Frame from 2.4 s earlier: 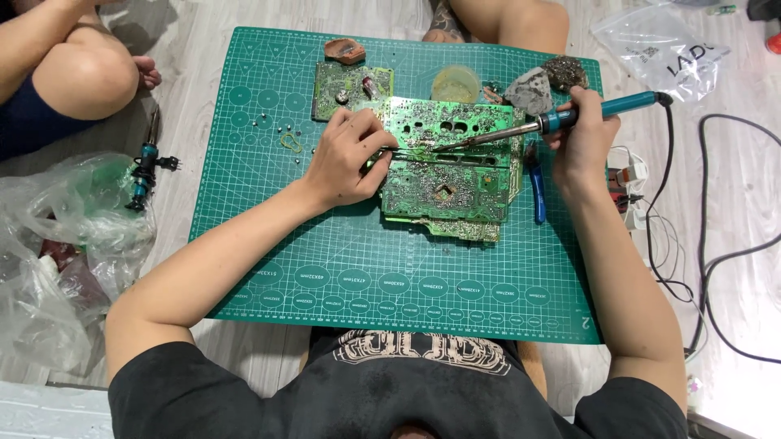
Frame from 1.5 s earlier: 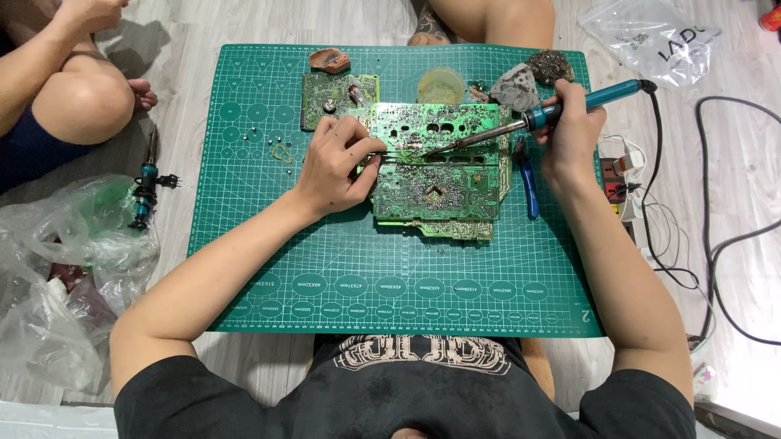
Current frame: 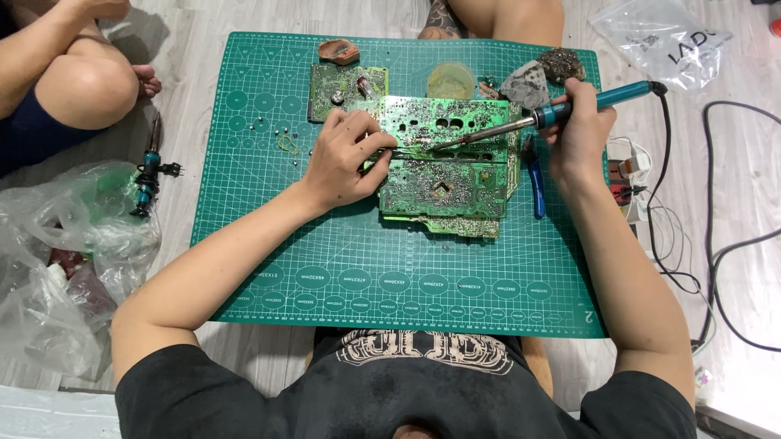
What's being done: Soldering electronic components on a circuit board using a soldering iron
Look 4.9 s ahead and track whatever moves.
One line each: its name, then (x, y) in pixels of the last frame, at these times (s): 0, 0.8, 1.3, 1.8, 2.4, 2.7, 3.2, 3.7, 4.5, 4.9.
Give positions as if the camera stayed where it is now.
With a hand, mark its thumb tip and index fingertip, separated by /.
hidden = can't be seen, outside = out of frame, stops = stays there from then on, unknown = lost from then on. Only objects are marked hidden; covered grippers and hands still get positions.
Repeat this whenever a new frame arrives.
black tweezers: (390, 150) (381, 139) (379, 137) stops
left hand: (389, 152)/(393, 146) (381, 142)/(382, 136) (377, 139)/(380, 134) (377, 139)/(378, 134) (374, 140)/(375, 135) stops

